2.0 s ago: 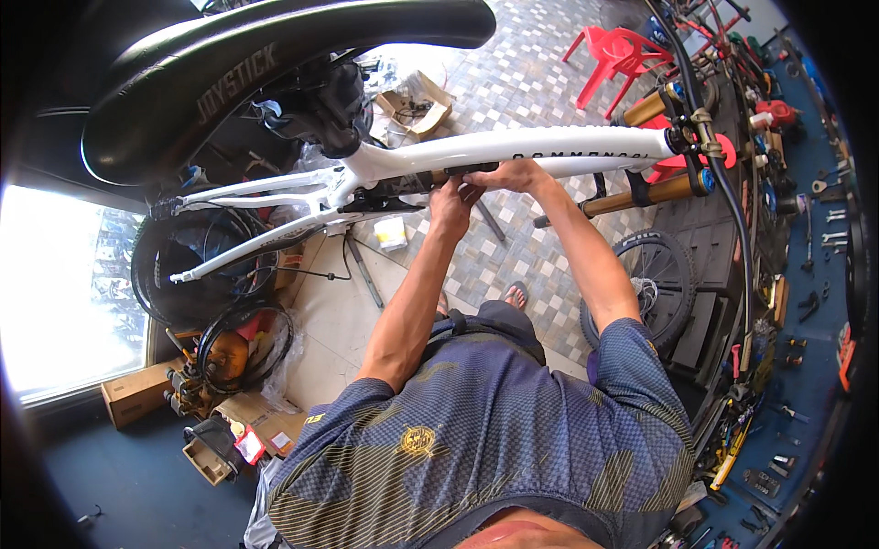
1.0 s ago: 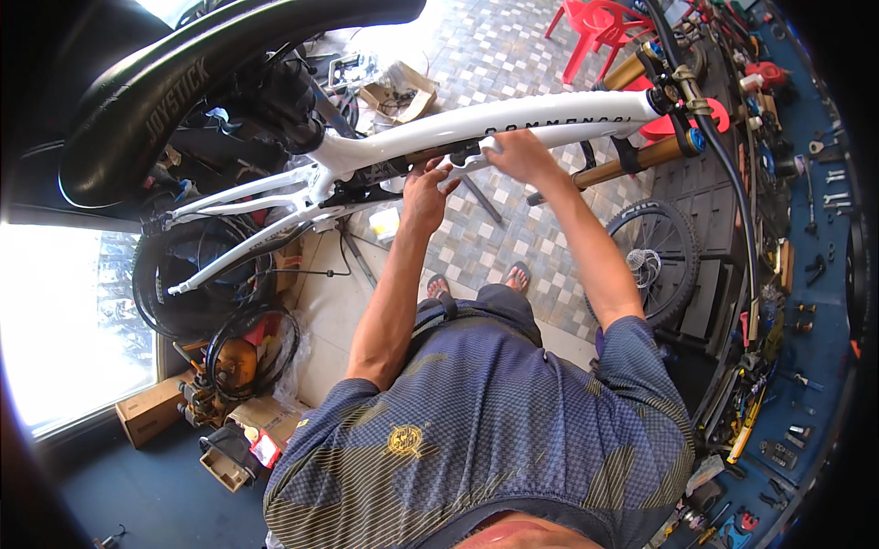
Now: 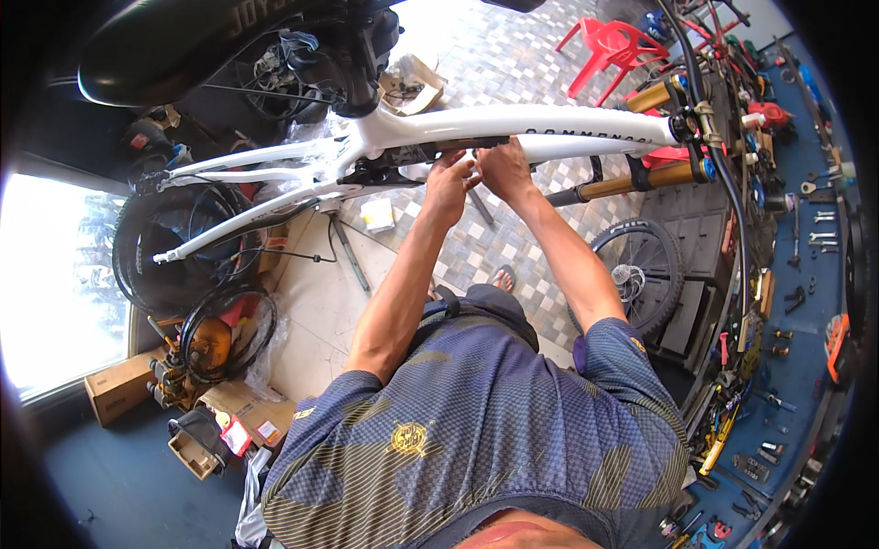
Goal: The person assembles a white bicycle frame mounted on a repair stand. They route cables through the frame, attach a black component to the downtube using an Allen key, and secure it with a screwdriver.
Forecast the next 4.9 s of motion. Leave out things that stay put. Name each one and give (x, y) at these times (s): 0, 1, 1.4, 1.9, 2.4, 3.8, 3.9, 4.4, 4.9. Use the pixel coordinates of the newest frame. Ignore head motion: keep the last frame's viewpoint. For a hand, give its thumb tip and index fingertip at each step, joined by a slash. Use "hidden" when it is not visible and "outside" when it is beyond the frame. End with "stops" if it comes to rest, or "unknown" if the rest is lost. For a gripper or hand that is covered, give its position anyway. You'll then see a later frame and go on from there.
left hand: (469, 170)/(464, 145) (463, 176)/(466, 150) (464, 174)/(467, 148) (470, 171)/(473, 150) (495, 163)/(475, 152) (493, 147)/(498, 158) (494, 148)/(494, 159) (477, 150)/(477, 157) (440, 168)/(439, 178)
right hand: (479, 156)/(480, 149) (496, 175)/(487, 157) (497, 175)/(481, 154) (499, 173)/(489, 150) (504, 161)/(497, 144) (519, 161)/(499, 148) (520, 162)/(500, 148) (515, 162)/(497, 144) (517, 164)/(506, 151)

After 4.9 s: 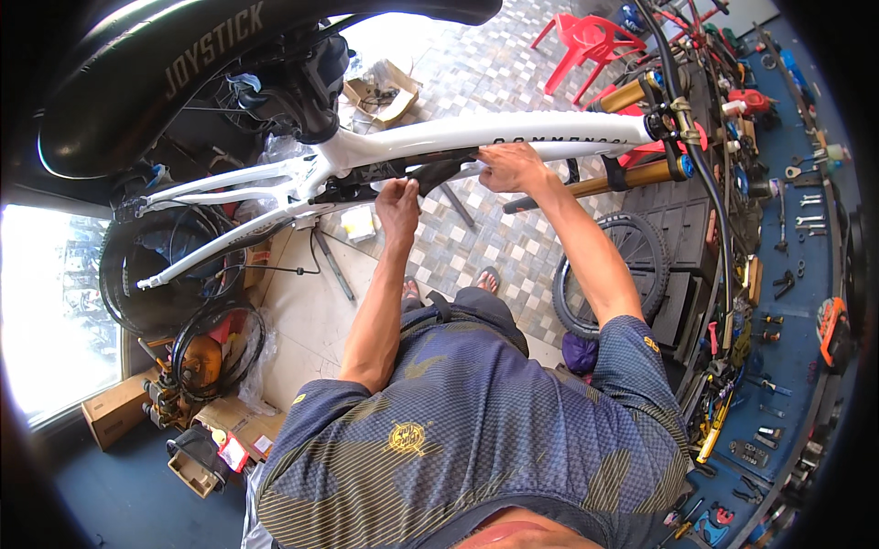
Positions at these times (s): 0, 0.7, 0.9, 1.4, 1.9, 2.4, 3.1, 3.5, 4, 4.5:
black foam sleeve: (434, 174) (383, 279) (391, 272) (421, 261) (416, 251) (443, 239) (456, 229) (508, 177) (480, 165) (475, 167)
left hand: (414, 179)/(414, 189) (357, 262)/(362, 254) (365, 259)/(366, 252) (397, 249)/(392, 249) (400, 234)/(402, 217) (423, 219)/(425, 174) (439, 207)/(428, 157) (441, 196)/(427, 152) (443, 196)/(427, 153) (440, 226)/(446, 202)
right hand: (491, 170)/(480, 158) (487, 176)/(484, 156) (488, 180)/(487, 155) (490, 181)/(485, 154) (496, 173)/(485, 154) (493, 169)/(480, 151) (468, 236)/(469, 206) (507, 193)/(520, 172) (477, 163)/(493, 151) (499, 186)/(521, 167)

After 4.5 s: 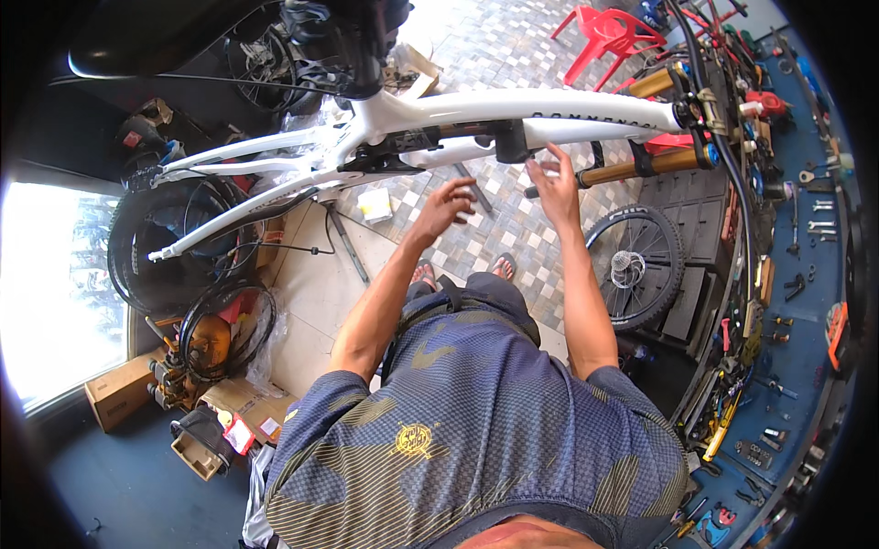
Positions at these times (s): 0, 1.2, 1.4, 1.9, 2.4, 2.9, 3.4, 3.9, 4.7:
thin black cable: hidden hidden hidden hidden (203, 177) (203, 177) (226, 172) (233, 175) (217, 171)
left hand: (468, 204)/(475, 181) (413, 332)/(405, 340) (409, 333)/(401, 342) (410, 333)/(403, 336) (335, 276)/(336, 270) (202, 222)/(211, 213) (209, 189)/(216, 195) (215, 180)/(221, 183) (188, 187)/(194, 191)
right hand: (530, 167)/(550, 150) (464, 351)/(477, 337) (459, 352)/(473, 339) (462, 344)/(475, 328) (477, 329)/(486, 318) (347, 272)/(350, 261) (327, 224)/(334, 204) (332, 201)/(344, 169) (319, 197)/(336, 199)

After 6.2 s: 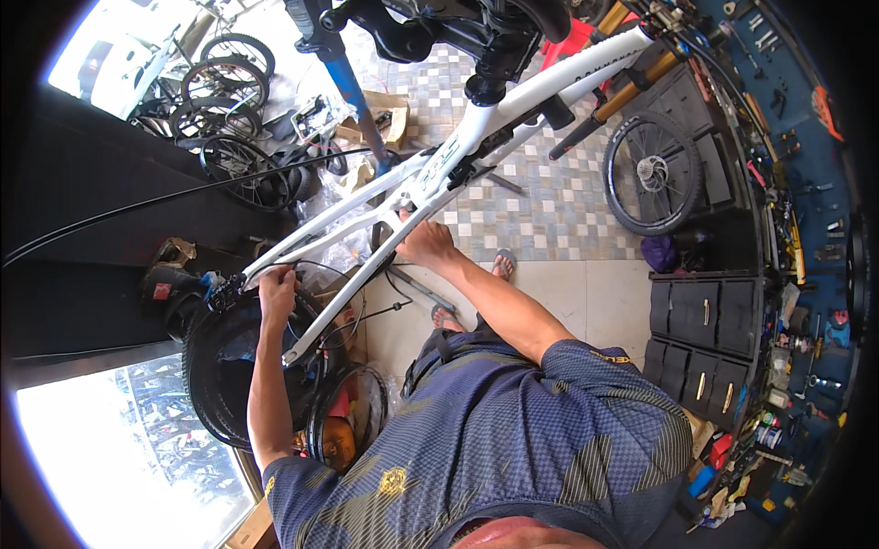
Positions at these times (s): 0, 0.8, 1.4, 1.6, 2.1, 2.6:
thin black cable: (305, 262) (303, 260) (276, 272) (275, 278) (271, 300) (275, 299)
left hand: (291, 272)/(295, 271) (290, 270)/(296, 281) (266, 290)/(271, 301) (260, 298)/(265, 308) (258, 309)/(264, 319) (256, 308)/(264, 317)
right hand: (400, 237)/(410, 221) (403, 245)/(412, 238) (529, 146)/(536, 131) (524, 143)/(530, 128) (516, 144)/(521, 137) (515, 144)/(526, 130)

